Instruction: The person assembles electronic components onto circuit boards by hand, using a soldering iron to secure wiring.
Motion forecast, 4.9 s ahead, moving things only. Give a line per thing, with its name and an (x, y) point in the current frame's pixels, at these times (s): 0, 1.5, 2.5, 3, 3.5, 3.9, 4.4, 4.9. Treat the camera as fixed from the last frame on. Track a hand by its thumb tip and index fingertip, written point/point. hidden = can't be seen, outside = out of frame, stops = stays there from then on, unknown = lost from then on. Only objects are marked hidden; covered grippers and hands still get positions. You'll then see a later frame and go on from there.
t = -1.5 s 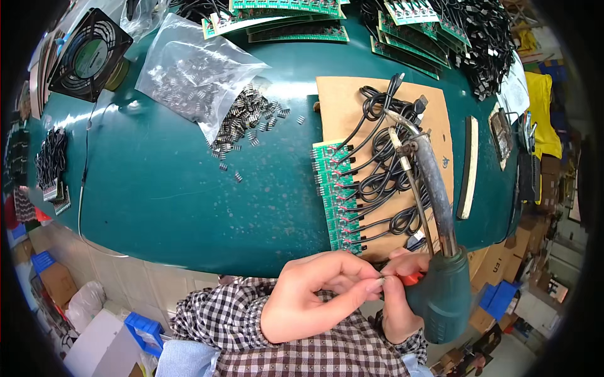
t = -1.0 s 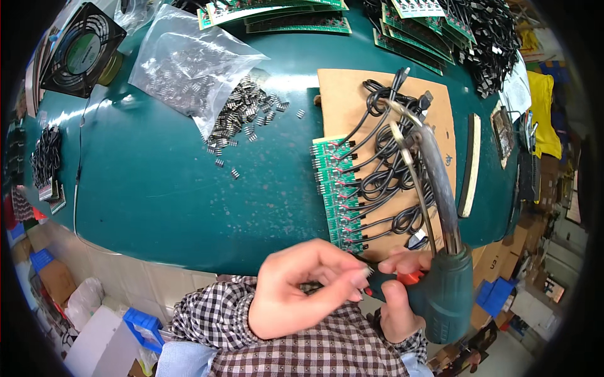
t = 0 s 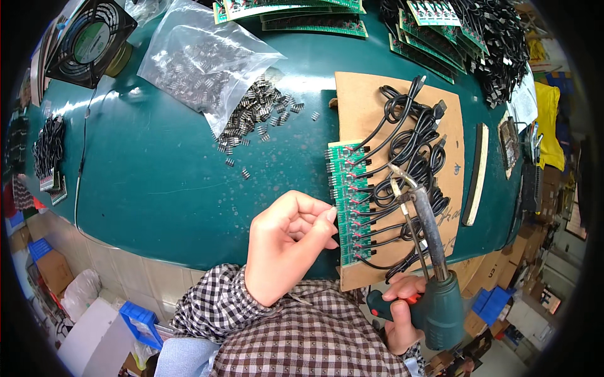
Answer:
green soldering gun: (440, 287) (415, 291) (415, 291) (415, 296) (422, 304) (440, 293) (443, 277) (431, 263)
small black pin connector: (245, 173) (245, 173) (245, 173) (245, 173) (245, 173) (245, 173) (287, 212) (335, 252)
right hand: (396, 306)/(420, 279) (396, 320)/(386, 307) (394, 319)/(388, 303) (392, 324)/(390, 304) (399, 328)/(390, 312) (423, 318)/(418, 288) (428, 308)/(421, 273) (382, 284)/(397, 271)

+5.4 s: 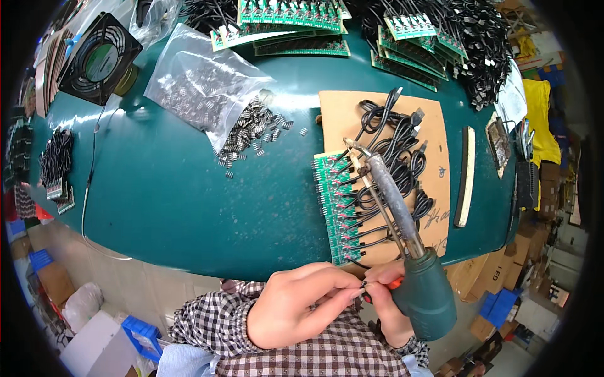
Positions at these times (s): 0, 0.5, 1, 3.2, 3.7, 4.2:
green soldering gun: (421, 267) (428, 282) (424, 292) (407, 304) (405, 299) (405, 305)
small black pin connector: (364, 285) (320, 226) (325, 225) stops
left hand: (346, 296)/(351, 287) (312, 236)/(313, 234) (319, 234)/(318, 232) stops
right hand: (361, 286)/(377, 277) (385, 298)/(400, 281) (390, 310)/(406, 287) (389, 329)/(380, 315) (386, 325)/(381, 309) (384, 329)/(379, 318)

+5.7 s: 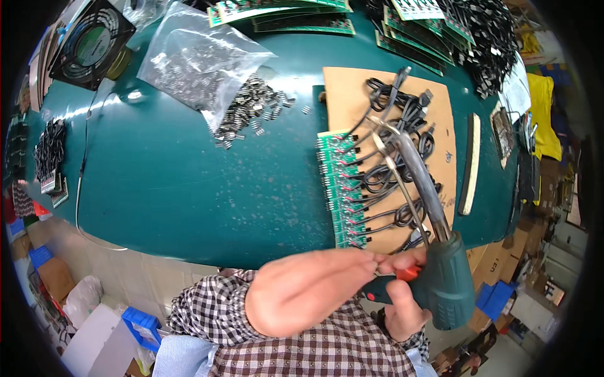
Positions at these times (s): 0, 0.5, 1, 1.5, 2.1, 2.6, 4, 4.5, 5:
green soldering gun: (444, 254) (444, 266) (441, 287) (421, 297) (415, 296) stops
small black pin connector: (377, 271) (379, 280) (333, 218) (334, 216) (336, 216) hidden (333, 216) stops
left hand: (348, 272)/(357, 262) (365, 286)/(374, 271) (326, 229)/(324, 226) (330, 224)/(327, 223) (331, 225)/(329, 224) unknown
right hand: (394, 288)/(411, 253) (386, 283)/(410, 264) (413, 314)/(419, 279) (402, 322)/(392, 299) (396, 323)/(387, 307) stops

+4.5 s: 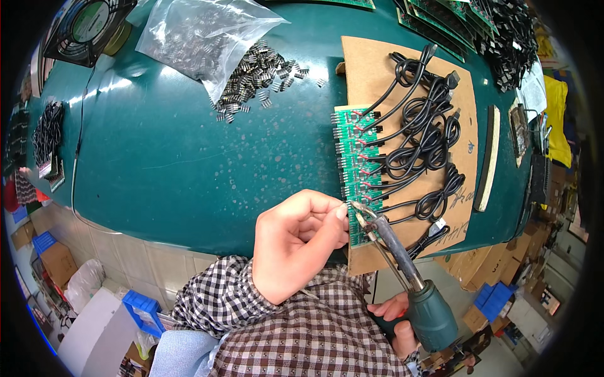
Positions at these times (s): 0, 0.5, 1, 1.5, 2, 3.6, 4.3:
right hand: (405, 325)/(394, 304) (404, 326)/(395, 305) (410, 327)/(402, 302) (406, 325)/(394, 306) (411, 323)/(401, 300) (409, 323)/(395, 308) (419, 323)/(402, 306)

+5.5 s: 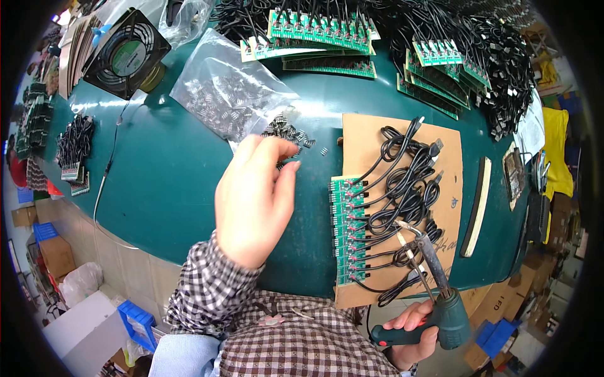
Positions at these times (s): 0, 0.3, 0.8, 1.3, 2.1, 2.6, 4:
green soldering gun: (446, 301) (451, 289) (453, 300) (443, 281) (428, 297) (408, 282) (402, 325)
green circuit board strip with black cables: (350, 231) (350, 231) (350, 231) (350, 231) (350, 231) (347, 222) (347, 218)
small black pin connector: (324, 151) (324, 151) (347, 217) (370, 294) (339, 293) (330, 253) (332, 249)
left hand: (294, 167)/(289, 152) (322, 149)/(316, 136) (318, 133)/(312, 130) (362, 285)/(363, 277) (327, 293)/(329, 288) (324, 254)/(327, 252) (333, 251)/(330, 252)
right hand: (438, 329)/(423, 307) (444, 317)/(429, 294) (441, 327)/(429, 301) (382, 307)/(410, 276) (380, 321)/(397, 299) (370, 314)/(380, 286) (382, 352)/(375, 334)

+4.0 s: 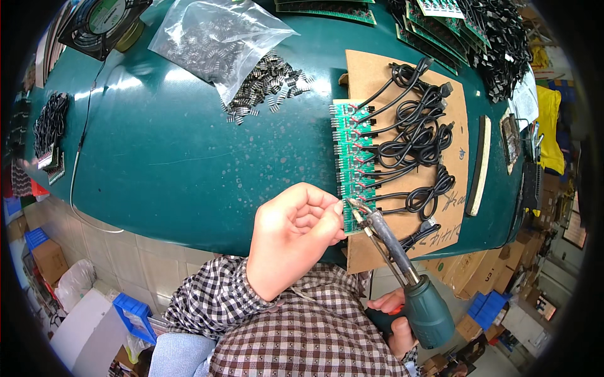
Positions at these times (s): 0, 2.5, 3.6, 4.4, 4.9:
green soldering gun: (419, 290) (424, 297) (460, 275) (454, 268) (444, 285)
small black pin connector: hidden hidden hidden (385, 278) (341, 214)
right hand: (403, 322)/(388, 303) (406, 327)/(400, 299) (433, 307)/(429, 270) (383, 279)/(406, 270) (401, 304)/(417, 275)

